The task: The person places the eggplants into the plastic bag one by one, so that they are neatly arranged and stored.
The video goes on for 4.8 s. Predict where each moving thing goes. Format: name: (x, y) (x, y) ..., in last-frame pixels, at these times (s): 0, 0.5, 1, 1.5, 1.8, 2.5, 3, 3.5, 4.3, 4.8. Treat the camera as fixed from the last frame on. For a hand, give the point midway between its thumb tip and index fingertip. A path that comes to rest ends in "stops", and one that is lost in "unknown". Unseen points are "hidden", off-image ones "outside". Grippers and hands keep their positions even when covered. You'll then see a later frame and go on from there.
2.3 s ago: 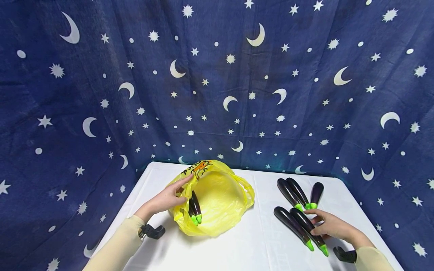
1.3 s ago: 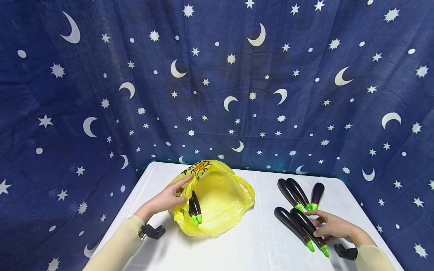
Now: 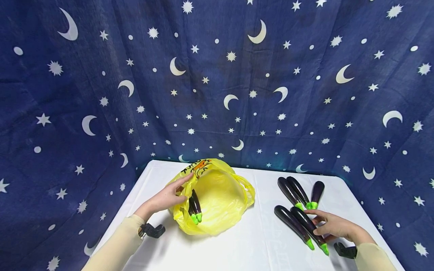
dark purple eggplant with green stem: (308, 227) (308, 227) (308, 226) (312, 217) (311, 210) (288, 200) (269, 198) (250, 199) (214, 196) (207, 193)
right hand: (313, 224) (313, 224) (313, 224) (318, 216) (316, 208) (293, 198) (275, 196) (256, 197) (217, 193) (209, 189)

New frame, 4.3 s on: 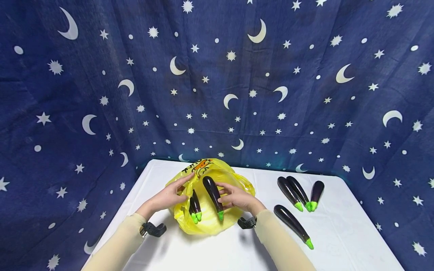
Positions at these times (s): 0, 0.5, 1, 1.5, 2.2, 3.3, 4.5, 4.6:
dark purple eggplant with green stem: (214, 195) (207, 192) (204, 194) (200, 198) stops
right hand: (217, 193) (209, 189) (206, 190) (202, 194) (202, 195) (210, 201) (249, 195) (252, 194)

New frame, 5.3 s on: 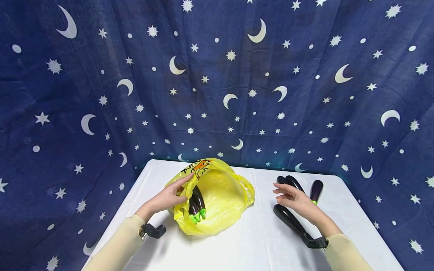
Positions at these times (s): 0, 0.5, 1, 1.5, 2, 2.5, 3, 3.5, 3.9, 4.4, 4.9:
right hand: (277, 194) (285, 199) (294, 202) (299, 206) (297, 215) (296, 219) stops

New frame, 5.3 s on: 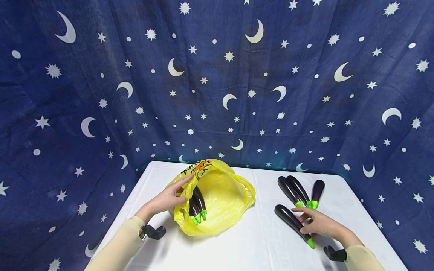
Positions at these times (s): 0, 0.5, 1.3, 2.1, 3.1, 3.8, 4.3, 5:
dark purple eggplant with green stem: (293, 222) (293, 222) (293, 222) (293, 222) (289, 217) (281, 210) (271, 206) (257, 203)
right hand: (299, 222) (298, 222) (298, 222) (298, 223) (294, 217) (286, 210) (276, 205) (262, 204)

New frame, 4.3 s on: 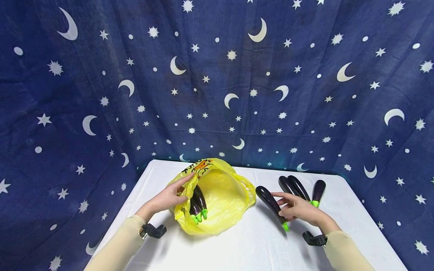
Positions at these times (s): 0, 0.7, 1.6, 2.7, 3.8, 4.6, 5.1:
dark purple eggplant with green stem: (272, 205) (258, 202) (232, 200) (211, 192) (206, 191) stops
right hand: (278, 205) (263, 204) (237, 201) (213, 192) (208, 190) stops

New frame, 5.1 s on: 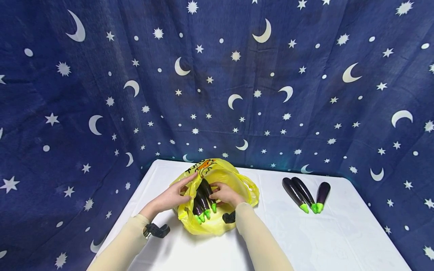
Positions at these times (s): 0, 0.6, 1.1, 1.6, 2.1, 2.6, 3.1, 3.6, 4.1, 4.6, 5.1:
right hand: (210, 193) (210, 193) (212, 193) (214, 193) (217, 195) (222, 196) (233, 196) (244, 193) (262, 188) (285, 187) (304, 189)

